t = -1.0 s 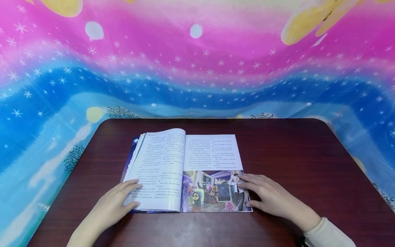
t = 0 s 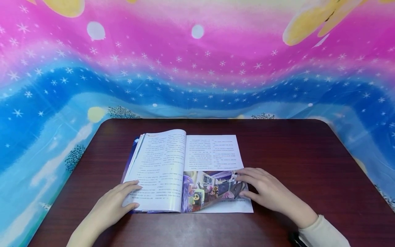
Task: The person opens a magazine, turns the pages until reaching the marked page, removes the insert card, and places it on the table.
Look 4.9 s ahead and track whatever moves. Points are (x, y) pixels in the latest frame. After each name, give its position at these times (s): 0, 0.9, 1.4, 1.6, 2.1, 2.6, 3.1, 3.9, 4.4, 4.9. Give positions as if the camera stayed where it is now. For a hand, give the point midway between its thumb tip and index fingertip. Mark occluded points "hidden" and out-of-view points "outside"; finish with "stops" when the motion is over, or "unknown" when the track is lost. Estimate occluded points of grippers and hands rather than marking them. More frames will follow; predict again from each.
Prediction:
left hand: (141, 198) (166, 186) (197, 185) (204, 184) (210, 184) (209, 180) (195, 175) (161, 175) (150, 182) (143, 189)
right hand: (240, 187) (228, 176) (221, 172) (219, 171) (218, 173) (217, 172) (221, 174) (234, 181) (240, 188) (244, 193)

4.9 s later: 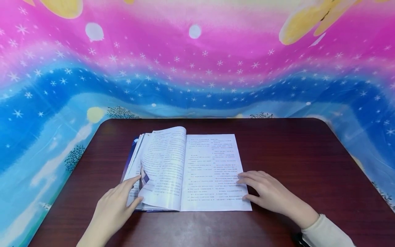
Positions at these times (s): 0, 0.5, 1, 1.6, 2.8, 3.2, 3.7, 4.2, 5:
left hand: (142, 188) (133, 190) (138, 194) (140, 196) (140, 195) (144, 191) (166, 185) (195, 181) (208, 178)
right hand: (243, 192) (244, 195) (244, 195) (243, 195) (238, 181) (234, 177) (225, 172) (214, 170) (209, 169)

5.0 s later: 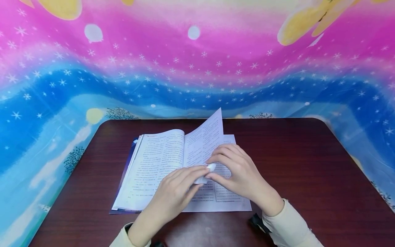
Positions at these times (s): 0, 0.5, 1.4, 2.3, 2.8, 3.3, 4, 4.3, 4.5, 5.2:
left hand: (208, 179) (201, 177) (168, 178) (144, 180) (134, 184) (133, 192) (139, 196) stops
right hand: (208, 169) (211, 167) (230, 174) (243, 186) (245, 191) (245, 196) (245, 196) (245, 195) (244, 194) (239, 187)

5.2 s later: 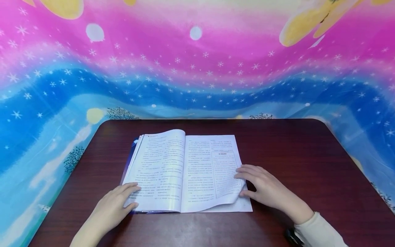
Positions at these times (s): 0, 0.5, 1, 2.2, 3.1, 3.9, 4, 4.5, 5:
right hand: (240, 187) (236, 182) (232, 177) (215, 173) (216, 170) (227, 178) (229, 179) (237, 185) (243, 191)

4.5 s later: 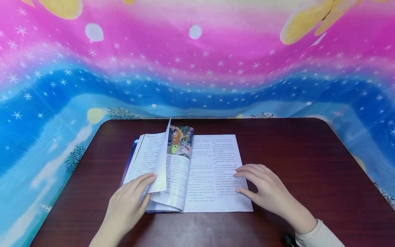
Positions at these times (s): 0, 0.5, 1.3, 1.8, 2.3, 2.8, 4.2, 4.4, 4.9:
left hand: (154, 185) (145, 189) (134, 190) (138, 197) (141, 199) (141, 200) (141, 200) (146, 195) (183, 185)
right hand: (238, 185) (244, 191) (246, 197) (246, 196) (246, 196) (244, 192) (231, 175) (229, 173) (222, 171)

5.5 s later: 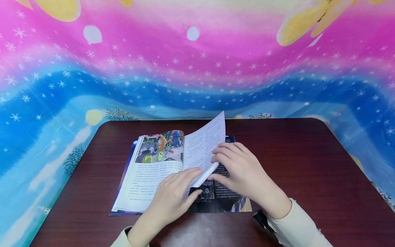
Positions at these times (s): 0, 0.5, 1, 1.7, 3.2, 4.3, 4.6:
left hand: (204, 181) (204, 180) (196, 177) (172, 180) (136, 191) (151, 196) (150, 197)
right hand: (213, 171) (211, 171) (208, 167) (222, 173) (244, 196) (242, 195) (241, 193)

